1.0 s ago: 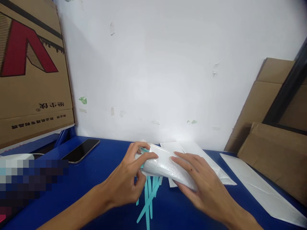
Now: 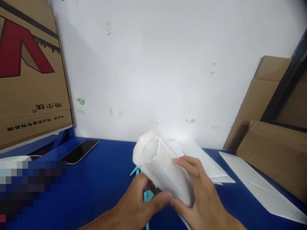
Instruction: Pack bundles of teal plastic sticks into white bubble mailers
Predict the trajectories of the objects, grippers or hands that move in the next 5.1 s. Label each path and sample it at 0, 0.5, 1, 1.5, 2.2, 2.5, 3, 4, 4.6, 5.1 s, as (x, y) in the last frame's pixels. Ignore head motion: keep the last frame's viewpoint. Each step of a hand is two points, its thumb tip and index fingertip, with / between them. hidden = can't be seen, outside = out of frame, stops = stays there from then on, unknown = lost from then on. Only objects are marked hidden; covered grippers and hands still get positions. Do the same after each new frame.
white bubble mailer: (166, 174) (174, 195) (171, 204) (169, 205) (167, 206) (201, 203) (179, 156) (182, 160) (180, 158) (180, 160)
left hand: (169, 196)/(166, 175) (166, 191)/(169, 178) (160, 169)/(158, 164) (153, 173)/(156, 170) (158, 174)/(154, 178) (161, 175)/(167, 169) (186, 154)/(184, 144) (180, 152)/(166, 142) unknown
right hand: (172, 191)/(176, 161) (185, 164)/(179, 164) (177, 166)/(173, 165) (180, 170)/(174, 168) (179, 186)/(176, 179) (208, 177)/(212, 174) (177, 117)/(173, 117) (189, 145)/(191, 142) (193, 148)/(195, 146) (195, 147)/(196, 145)

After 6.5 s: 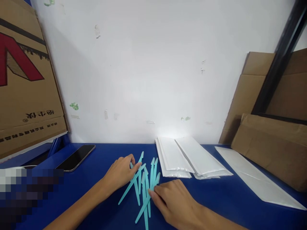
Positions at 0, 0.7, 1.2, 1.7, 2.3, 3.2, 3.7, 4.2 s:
bundle of teal plastic sticks: (144, 185) (145, 185) (145, 184) (145, 184) (145, 184) (147, 184) (146, 175) (143, 167)
left hand: (139, 161)/(134, 166) (138, 165)/(136, 167) (133, 160)/(132, 162) (135, 169)/(130, 172) (132, 168)/(130, 170) (143, 170)/(138, 177) (151, 178)/(142, 176) (138, 171)/(137, 171)
right hand: (152, 190)/(163, 204) (154, 190)/(165, 205) (154, 189)/(166, 206) (154, 188)/(165, 204) (154, 189)/(165, 203) (157, 189)/(158, 193) (160, 189)/(157, 189) (159, 188)/(158, 191)

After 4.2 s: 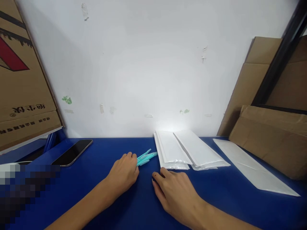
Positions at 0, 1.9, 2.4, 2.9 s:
bundle of teal plastic sticks: (141, 160) (129, 142) stops
left hand: (136, 165)/(135, 165) (136, 145)/(128, 159) (137, 147)/(128, 160) (136, 144)/(137, 156)

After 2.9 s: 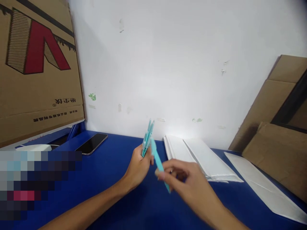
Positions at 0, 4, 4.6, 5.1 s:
white bubble mailer: (260, 183) (260, 183) (260, 183) (265, 179)
bundle of teal plastic sticks: (147, 142) hidden (145, 159) (144, 158)
left hand: (154, 144)/(153, 156) (162, 168)/(159, 171) (159, 151)/(154, 172) (159, 153)/(153, 171)
right hand: (158, 166)/(158, 172) (147, 157)/(142, 154) (243, 155)/(249, 159) (255, 170)/(258, 163)

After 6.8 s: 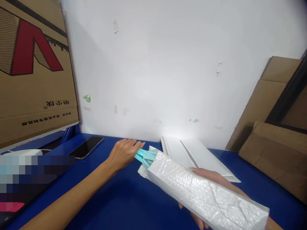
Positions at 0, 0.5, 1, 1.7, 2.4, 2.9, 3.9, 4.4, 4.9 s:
white bubble mailer: (201, 193) (206, 194) (191, 194) (188, 205) (184, 205) (182, 197) (181, 174) (189, 185) (173, 196)
bundle of teal plastic sticks: (145, 157) (146, 156) (143, 161) (148, 172) (150, 173) (155, 158) hidden hidden hidden
left hand: (142, 144)/(135, 150) (141, 145)/(137, 150) (140, 151)/(141, 155) (138, 173)/(142, 169) (142, 173)/(150, 174) (141, 160)/(158, 149) (173, 188)/(176, 167) (180, 188)/(182, 173) (165, 163)/(164, 162)
right hand: (188, 166)/(181, 214) (188, 165)/(181, 207) (176, 170)/(161, 194) (173, 194)/(166, 194) (172, 192)/(165, 191) (173, 179)/(166, 178) (187, 165)/(173, 163) (195, 154)/(189, 149) (176, 165)/(177, 167)

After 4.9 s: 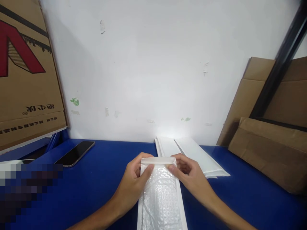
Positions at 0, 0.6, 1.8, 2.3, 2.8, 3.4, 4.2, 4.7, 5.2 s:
white bubble mailer: (161, 198) (160, 198) (157, 203) (160, 207) (201, 182) (180, 147) (173, 158) (174, 155) (176, 152)
left hand: (156, 164)/(156, 163) (153, 160)/(153, 157) (158, 170)/(151, 171) (158, 172)/(161, 170) (164, 182)/(170, 173) (177, 148)/(181, 151) (163, 153)/(159, 163) (176, 167)/(172, 150) (179, 171)/(178, 153)
right hand: (168, 165)/(169, 167) (173, 159)/(165, 159) (176, 178)/(161, 172) (174, 186)/(170, 184) (203, 135)/(201, 137) (168, 112)/(169, 116) (162, 139)/(162, 134) unknown

